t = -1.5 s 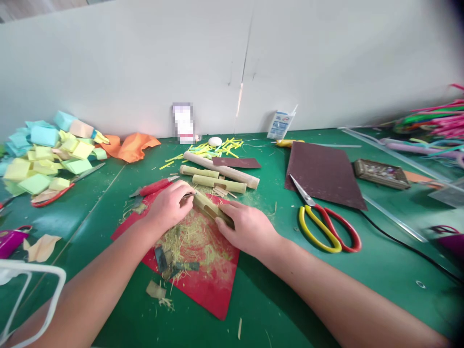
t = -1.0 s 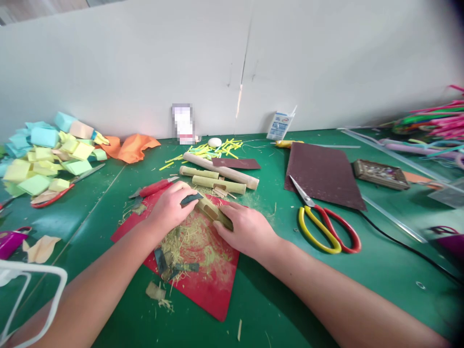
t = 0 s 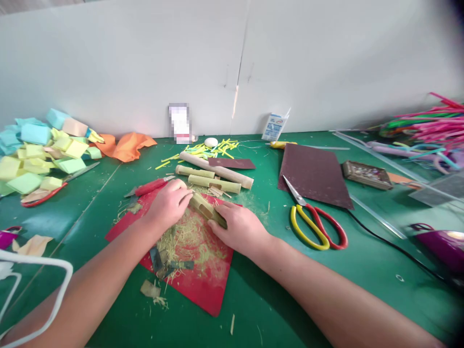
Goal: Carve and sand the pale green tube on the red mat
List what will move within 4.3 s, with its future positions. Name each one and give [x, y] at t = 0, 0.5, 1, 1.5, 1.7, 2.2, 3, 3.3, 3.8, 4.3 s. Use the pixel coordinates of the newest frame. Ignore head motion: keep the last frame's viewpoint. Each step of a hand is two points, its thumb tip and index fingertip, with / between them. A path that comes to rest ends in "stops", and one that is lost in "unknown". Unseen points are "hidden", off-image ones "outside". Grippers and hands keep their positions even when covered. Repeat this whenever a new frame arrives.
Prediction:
small dark gray scraper blade: [184, 197] [185, 201] [193, 212] [181, 199] [181, 200] [182, 199] [180, 195] [180, 197] [195, 211] [191, 205]
left hand: [192, 197]/[195, 199] [193, 199]/[196, 200] [199, 205]/[202, 208] [188, 193]/[193, 191] [193, 198]/[197, 197] [193, 197]/[195, 198] [190, 193]/[192, 192] [191, 194]/[193, 195] [199, 202]/[202, 201] [198, 201]/[200, 201]

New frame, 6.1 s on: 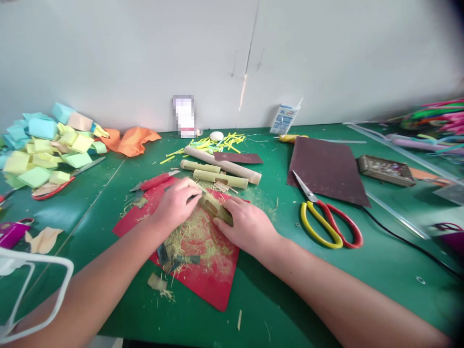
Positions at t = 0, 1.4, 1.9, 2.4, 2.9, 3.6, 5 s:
small dark gray scraper blade: [192, 197] [213, 211] [212, 206] [212, 207] [183, 192] [201, 206] [181, 190]
left hand: [201, 197]/[205, 197] [210, 208]/[215, 210] [208, 206]/[214, 209] [211, 209]/[216, 211] [191, 187]/[195, 185] [205, 199]/[210, 197] [193, 187]/[198, 183]

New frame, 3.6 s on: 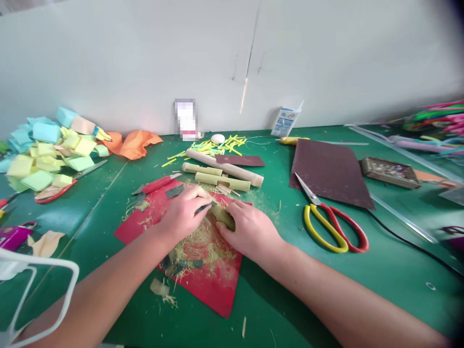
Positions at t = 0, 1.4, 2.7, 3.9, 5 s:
pale green bamboo tube: [217, 211] [215, 203] [220, 189] stops
small dark gray scraper blade: [203, 208] [184, 193] [178, 193] stops
left hand: [207, 201]/[212, 199] [195, 189]/[200, 185] [185, 189]/[191, 182] stops
right hand: [222, 221]/[227, 218] [223, 218]/[228, 216] [226, 212]/[228, 204] [225, 213]/[228, 204] [225, 212]/[231, 203]

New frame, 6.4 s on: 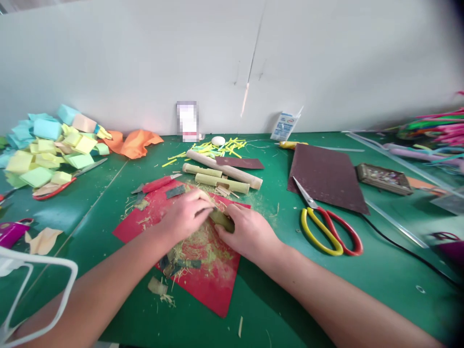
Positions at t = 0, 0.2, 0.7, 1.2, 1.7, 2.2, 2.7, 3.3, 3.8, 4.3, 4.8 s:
small dark gray scraper blade: [204, 211] [182, 188] [182, 190] [191, 196] [194, 195] [183, 190] [196, 199] [197, 202] [213, 206] [198, 195] [217, 212]
left hand: [210, 206]/[215, 207] [193, 186]/[194, 185] [192, 185]/[195, 187] [199, 197]/[201, 191] [199, 198]/[201, 192] [187, 183]/[190, 196] [203, 199]/[205, 194] [200, 202]/[210, 196] [210, 206]/[216, 203] [208, 202]/[212, 203] [209, 206]/[215, 206]

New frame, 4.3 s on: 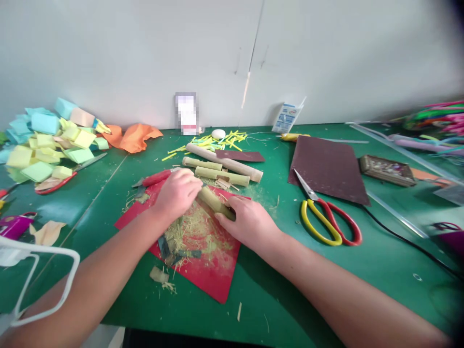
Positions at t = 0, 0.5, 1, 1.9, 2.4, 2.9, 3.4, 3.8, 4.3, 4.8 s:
pale green bamboo tube: [214, 201] [217, 208] [220, 209] [221, 208] [214, 203] [221, 210] [216, 205] [214, 203] [218, 207] [214, 196]
small dark gray scraper blade: [197, 189] [216, 205] [220, 207] [221, 207] [196, 187] [220, 210] [202, 193] [198, 191] [211, 198] [223, 207]
left hand: [207, 196]/[212, 196] [209, 199]/[214, 200] [209, 201]/[217, 199] [211, 204]/[218, 203] [203, 191]/[208, 190] [209, 200]/[215, 200] [206, 193]/[211, 195] [206, 194]/[212, 195] [206, 196]/[213, 195] [216, 209]/[227, 206]

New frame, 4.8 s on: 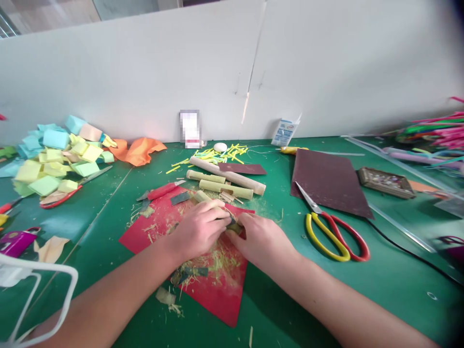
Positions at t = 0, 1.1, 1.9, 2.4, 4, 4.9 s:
pale green bamboo tube: [219, 209] [226, 219] [221, 216] [218, 216] hidden hidden
small dark gray scraper blade: [229, 220] [231, 221] [231, 228] [199, 200] [176, 192] [176, 193]
left hand: [222, 223]/[233, 220] [218, 213]/[224, 214] [218, 217]/[226, 215] [206, 201]/[211, 200] [184, 186]/[190, 181] [182, 187]/[188, 183]

